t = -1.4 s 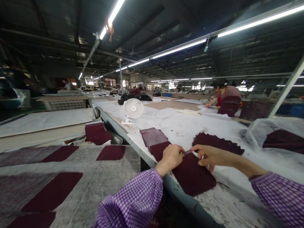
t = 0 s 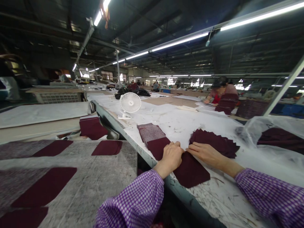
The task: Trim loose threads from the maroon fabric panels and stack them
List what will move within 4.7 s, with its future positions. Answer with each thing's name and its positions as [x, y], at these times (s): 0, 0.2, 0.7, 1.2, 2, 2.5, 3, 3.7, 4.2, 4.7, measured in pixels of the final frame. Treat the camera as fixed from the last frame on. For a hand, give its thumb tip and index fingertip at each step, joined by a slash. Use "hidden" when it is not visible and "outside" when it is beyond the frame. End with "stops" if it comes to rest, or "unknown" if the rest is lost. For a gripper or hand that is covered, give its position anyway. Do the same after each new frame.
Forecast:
maroon fabric panel: [190, 169] [190, 169] [188, 169] [186, 169] [185, 169] [188, 169] [213, 145] [207, 142] stops
maroon fabric panel: [154, 139] [154, 139] [154, 139] [154, 139] [154, 139] [154, 139] [154, 139] [155, 141] [163, 142] [184, 142]
left hand: [181, 152]/[184, 155] [180, 152]/[184, 154] [172, 154]/[174, 155] [170, 153]/[171, 156] [164, 152]/[165, 157] [169, 161]/[163, 154] [164, 156]/[164, 156] [145, 140]/[148, 144] [160, 148]/[158, 151] [159, 132]/[167, 139]
right hand: [194, 151]/[188, 152] [194, 148]/[185, 148] [192, 155]/[180, 155] unknown

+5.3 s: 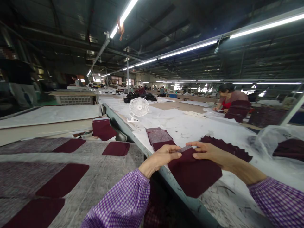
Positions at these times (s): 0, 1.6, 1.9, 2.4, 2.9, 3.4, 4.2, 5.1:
maroon fabric panel: [194, 172] [197, 176] [197, 176] [193, 176] [192, 176] [192, 176] [194, 176] [217, 147]
left hand: [183, 155]/[187, 152] [186, 159]/[190, 162] [186, 160]/[190, 163] [178, 157]/[180, 160] [176, 159]/[177, 161] [171, 157]/[172, 159] [172, 161]/[171, 157] [155, 142]/[157, 143]
right hand: [193, 157]/[185, 146] [196, 158]/[195, 161] [202, 156]/[194, 156] [198, 161]/[188, 160] [192, 160]/[179, 160] [190, 160]/[176, 160] [189, 160]/[191, 162] [168, 150]/[174, 155]

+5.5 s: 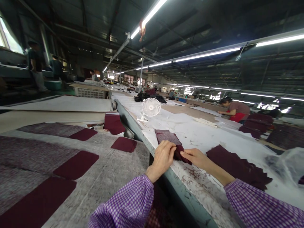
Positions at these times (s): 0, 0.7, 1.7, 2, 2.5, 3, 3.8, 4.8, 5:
maroon fabric panel: [178, 150] [210, 143] [211, 176] [212, 177] [209, 181] [210, 183] [211, 184] [206, 182] [206, 183]
left hand: [174, 148]/[176, 151] [182, 142]/[183, 147] [192, 144]/[196, 160] [195, 142]/[194, 159] [201, 160]/[200, 161] [198, 164]/[201, 165] [200, 165]/[200, 169] [188, 163]/[188, 167] [188, 163]/[187, 168]
right hand: [180, 152]/[190, 159] [213, 142]/[216, 154] [210, 162]/[200, 151] [210, 161]/[200, 151] [204, 164]/[198, 154] [208, 162]/[204, 164] [208, 166]/[205, 167] [207, 169]/[195, 166] [205, 169]/[190, 164]

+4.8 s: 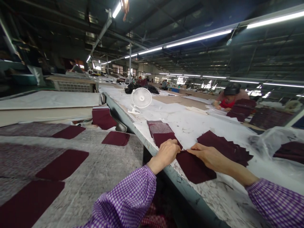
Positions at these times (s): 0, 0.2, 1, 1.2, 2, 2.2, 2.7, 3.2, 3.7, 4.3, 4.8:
maroon fabric panel: [195, 167] [195, 168] [195, 168] [194, 169] [221, 147] [220, 144] stops
maroon fabric panel: [162, 134] [162, 134] [162, 134] [162, 134] [162, 134] [162, 133] [162, 136] [185, 124] [188, 173] [188, 172] [193, 165]
left hand: [179, 150]/[179, 154] [179, 150]/[179, 154] [172, 149]/[175, 153] [172, 147]/[174, 151] [170, 149]/[172, 148] [168, 145]/[171, 145] [154, 129]/[157, 129] [164, 141]/[165, 141] [179, 149]/[174, 136] [181, 146]/[180, 136] [181, 147]/[184, 143]
right hand: [198, 154]/[186, 152] [195, 153]/[181, 151] [194, 152]/[177, 151] [194, 152]/[174, 152] [217, 139]/[222, 139] [215, 138]/[218, 132] [169, 141]/[169, 143] [188, 122]/[186, 126] [190, 168]/[183, 166] [189, 156]/[180, 146] [197, 154]/[185, 140]

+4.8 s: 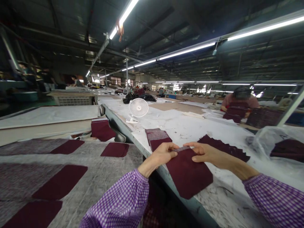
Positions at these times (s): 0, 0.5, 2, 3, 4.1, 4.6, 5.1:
maroon fabric panel: [189, 172] [190, 170] [193, 173] [191, 173] [189, 173] [193, 172] [214, 150]
left hand: [177, 154]/[181, 150] [183, 155]/[184, 151] [181, 156]/[185, 159] [174, 157]/[177, 161] [166, 156]/[169, 161] [165, 156]/[167, 154] [166, 155]/[166, 155]
right hand: [192, 160]/[181, 146] [193, 161]/[186, 148] [191, 156]/[190, 159] [192, 160]/[181, 159] [188, 158]/[172, 158] [183, 161]/[176, 157] [210, 142]/[212, 135]

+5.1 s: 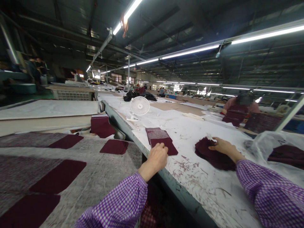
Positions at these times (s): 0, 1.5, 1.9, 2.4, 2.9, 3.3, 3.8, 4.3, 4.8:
maroon fabric panel: [161, 140] [189, 129] [183, 176] [177, 179] [192, 184] [196, 182] [197, 183] [197, 182] [194, 181]
left hand: [166, 154]/[167, 154] [164, 137]/[167, 142] [176, 149]/[172, 145] [171, 153]/[171, 145] [191, 160]/[189, 157] [187, 162]/[191, 164] [188, 162]/[191, 163] [188, 165]/[190, 166] [180, 163]/[181, 164]
right hand: [209, 144]/[212, 137] [196, 128]/[200, 134] [187, 176]/[185, 175] [189, 163]/[179, 151] [195, 165]/[188, 157] [199, 159]/[197, 162] [197, 160]/[197, 163] [205, 160]/[195, 160] [197, 167]/[189, 166]

